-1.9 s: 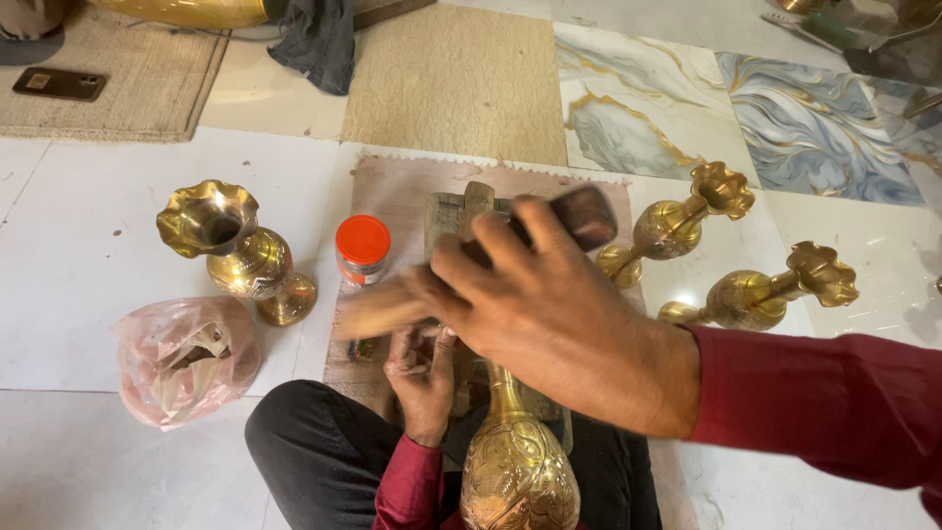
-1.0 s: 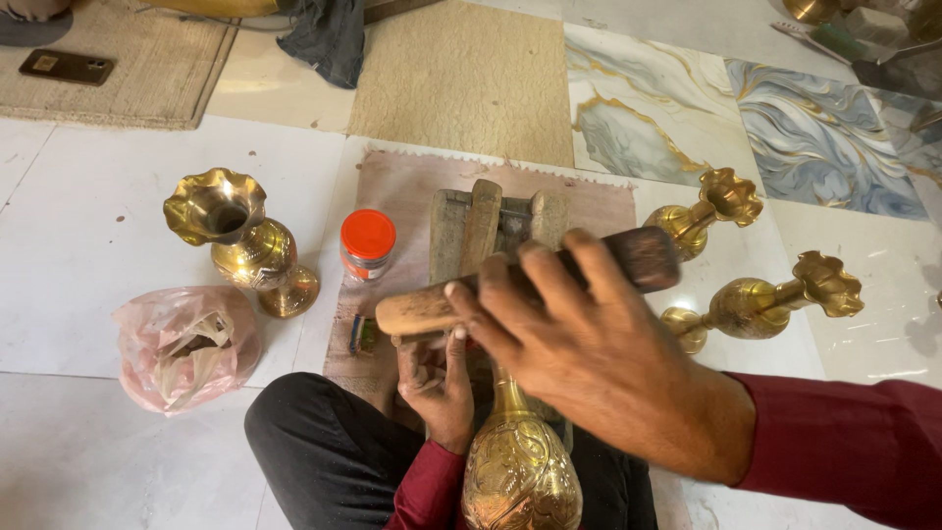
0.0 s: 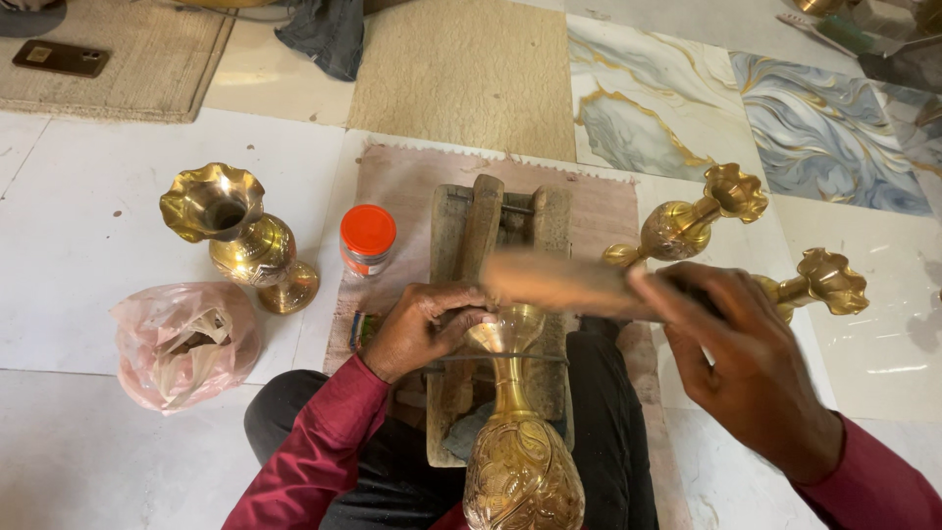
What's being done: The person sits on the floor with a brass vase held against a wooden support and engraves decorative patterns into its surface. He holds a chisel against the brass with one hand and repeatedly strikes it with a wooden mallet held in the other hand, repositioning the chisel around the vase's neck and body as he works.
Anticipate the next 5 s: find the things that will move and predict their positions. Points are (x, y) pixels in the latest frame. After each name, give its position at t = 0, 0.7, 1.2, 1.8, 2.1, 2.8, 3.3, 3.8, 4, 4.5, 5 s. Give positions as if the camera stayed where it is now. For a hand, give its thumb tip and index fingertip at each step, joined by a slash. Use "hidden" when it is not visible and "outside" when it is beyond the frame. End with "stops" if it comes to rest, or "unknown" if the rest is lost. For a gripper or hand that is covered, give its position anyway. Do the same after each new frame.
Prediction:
flat wooden mallet: (615, 291) (625, 300) (629, 315) (607, 342) (660, 314) (617, 340) (699, 353) (610, 352) (641, 336) (636, 334) (657, 340)
small metal chisel: (488, 297) (490, 303) (503, 314) (512, 302) (514, 300) (508, 308) (519, 335) (530, 304) (538, 301) (535, 297) (536, 316)
left hand: (480, 321)/(497, 297) (483, 323)/(495, 301) (481, 336)/(502, 318) (496, 320)/(518, 290) (495, 319)/(529, 289) (500, 324)/(513, 292) (485, 346)/(528, 316) (512, 321)/(540, 289) (517, 316)/(548, 287) (517, 320)/(550, 282) (512, 332)/(549, 304)
right hand: (677, 328)/(633, 277) (670, 344)/(642, 288) (680, 349)/(653, 311) (647, 372)/(626, 325) (664, 356)/(676, 300) (656, 371)/(634, 321) (688, 369)/(719, 332) (640, 398)/(627, 341) (655, 381)/(663, 323) (669, 383)/(668, 329) (658, 381)/(674, 330)

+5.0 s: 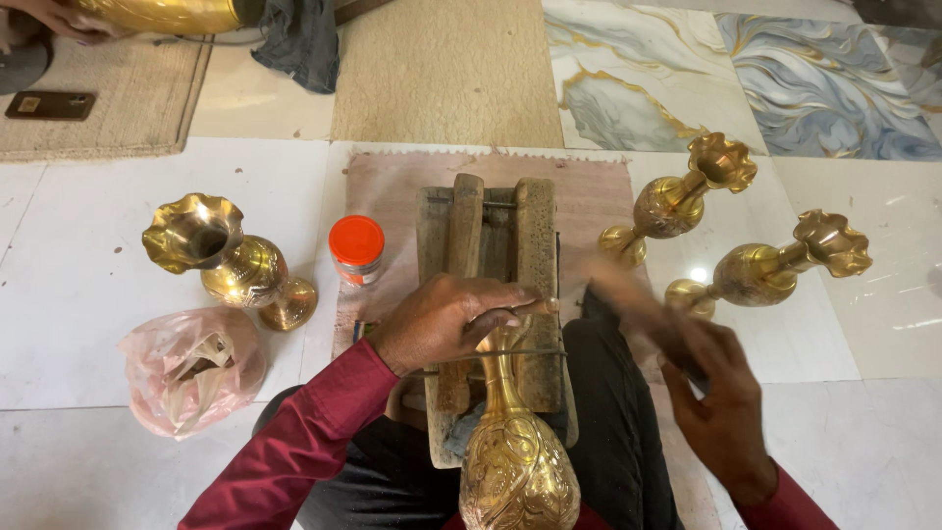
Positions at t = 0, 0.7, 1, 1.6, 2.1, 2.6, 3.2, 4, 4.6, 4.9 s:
flat wooden mallet: (656, 321) (604, 356) (668, 324) (625, 364) (655, 345) (607, 375) (671, 357) (647, 372) (643, 370) (585, 369)
small metal chisel: (530, 309) (539, 297) (551, 299) (547, 311) (549, 322) (562, 311) (570, 305) (568, 319) (567, 288) (523, 274)
left hand: (508, 327)/(542, 296) (523, 314)/(551, 286) (527, 316)/(559, 285) (532, 326)/(562, 293) (525, 335)/(556, 311) (531, 321)/(572, 296) (529, 317)/(572, 298) (539, 331)/(580, 310) (543, 300)/(585, 282) (518, 303)/(531, 267)
right hand: (662, 362)/(671, 310) (632, 396)/(624, 339) (651, 374)/(666, 321) (632, 402)/(628, 343) (662, 390)/(673, 354) (616, 422)/(617, 365) (662, 392)/(691, 351) (630, 403)/(656, 356) (628, 424)/(650, 378) (600, 419)/(602, 362)

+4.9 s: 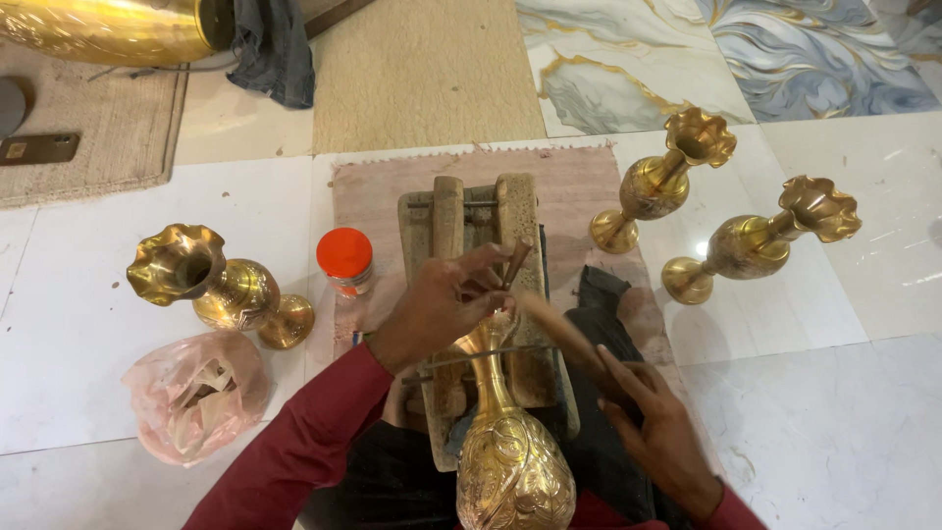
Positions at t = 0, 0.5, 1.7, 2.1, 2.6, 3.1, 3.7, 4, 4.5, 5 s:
flat wooden mallet: (586, 358) (648, 259) (661, 246) (597, 290) (585, 227) (600, 216) (595, 278) (605, 190) stops
small metal chisel: (512, 269) (509, 278) (515, 274) (489, 276) (491, 276) (496, 269) (486, 274) (480, 274) (489, 271) (491, 272)
left hand: (510, 299)/(519, 262) (511, 299)/(514, 256) (511, 303)/(519, 257) (493, 304)/(489, 258) (496, 299)/(489, 255) (498, 301)/(496, 250) (489, 302)/(484, 257) (484, 303)/(480, 259) (488, 300)/(489, 253) (491, 302)/(496, 248)
right hand: (606, 406)/(603, 349) (659, 307)/(662, 240) (659, 295)/(657, 235) (633, 328)/(605, 273) (631, 260)/(601, 196) (617, 259)/(610, 195) (631, 306)/(596, 253) (621, 262)/(623, 179) stops

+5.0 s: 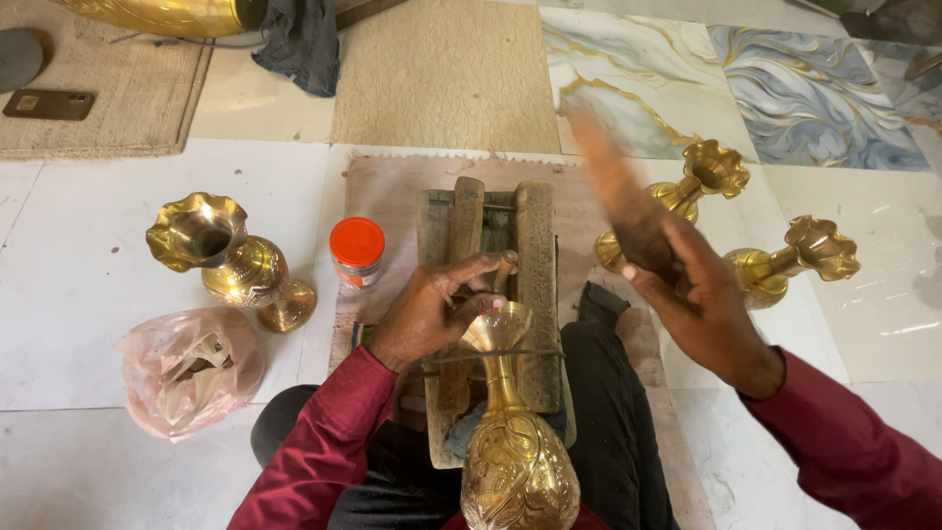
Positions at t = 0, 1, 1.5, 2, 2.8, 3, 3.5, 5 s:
flat wooden mallet: (630, 206) (583, 245) (578, 224) (583, 229) (578, 272) (555, 230) (523, 229) (602, 293)
small metal chisel: (500, 277) (460, 288) (458, 291) (459, 289) (447, 296) (445, 297) (442, 297) (476, 312)
left hand: (497, 306)/(509, 253) (474, 309)/(465, 279) (474, 307)/(466, 280) (472, 308)/(468, 275) (460, 313)/(450, 293) (459, 313)/(454, 307) (459, 311)/(449, 297) (470, 331)/(483, 311)
right hand: (629, 274)/(638, 200) (626, 280)/(585, 224) (621, 258)/(560, 206) (620, 262)/(573, 209) (625, 312)/(559, 256) (608, 276)/(555, 211) (579, 256)/(515, 201) (653, 326)/(620, 272)

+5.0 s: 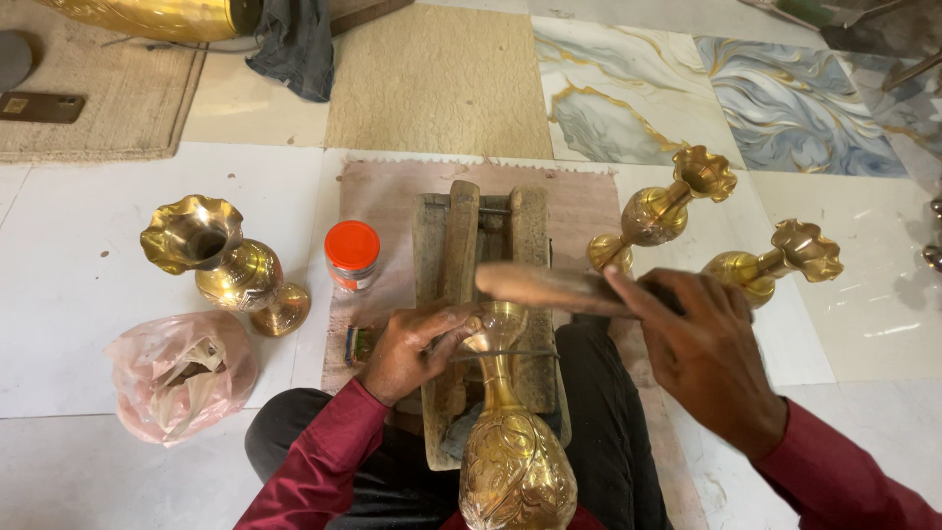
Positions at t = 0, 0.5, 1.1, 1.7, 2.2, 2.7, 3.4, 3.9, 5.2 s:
flat wooden mallet: (596, 294) (602, 307) (602, 311) (600, 321) (588, 317) (616, 326) (638, 321) (653, 325) (674, 309)
small metal chisel: (471, 315) hidden hidden hidden (490, 322) (495, 322) (501, 322) (505, 327) (520, 321)
left hand: (465, 334)/(478, 314) (467, 334)/(478, 317) (464, 333)/(481, 314) (454, 339)/(475, 324) (477, 334)/(497, 311) (473, 336)/(500, 308) (472, 335)/(503, 308) (466, 339)/(506, 308) (492, 333)/(526, 305)
right hand: (646, 327)/(613, 274) (647, 334)/(624, 288) (648, 339)/(621, 297) (639, 337)/(631, 296) (625, 348)/(605, 298) (654, 338)/(652, 298) (663, 341)/(673, 299) (661, 345)/(676, 304) (658, 354)/(680, 301)

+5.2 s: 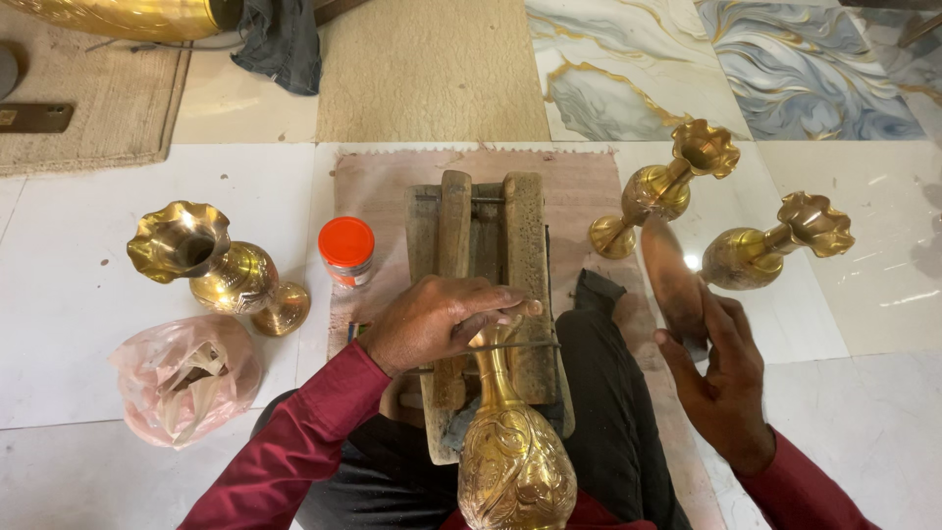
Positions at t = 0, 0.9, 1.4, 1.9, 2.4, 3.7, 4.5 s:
flat wooden mallet: (677, 291) (658, 309) (664, 316) (675, 352) (603, 351) (689, 348) (641, 346)
small metal chisel: (520, 311) (520, 308) (523, 312) (519, 323) (528, 307) (539, 310) (542, 314)
left hand: (492, 324)/(524, 294) (493, 320)/(532, 295) (484, 326)/(526, 295) (480, 337)/(524, 308) (512, 322)/(536, 293) (512, 329)/(542, 301) (515, 331)/(547, 306)
right hand: (662, 338)/(682, 283) (674, 344)/(694, 296) (677, 354)/(698, 316) (671, 358)/(697, 331) (624, 390)/(618, 335) (663, 380)/(680, 342) (662, 386)/(681, 351)

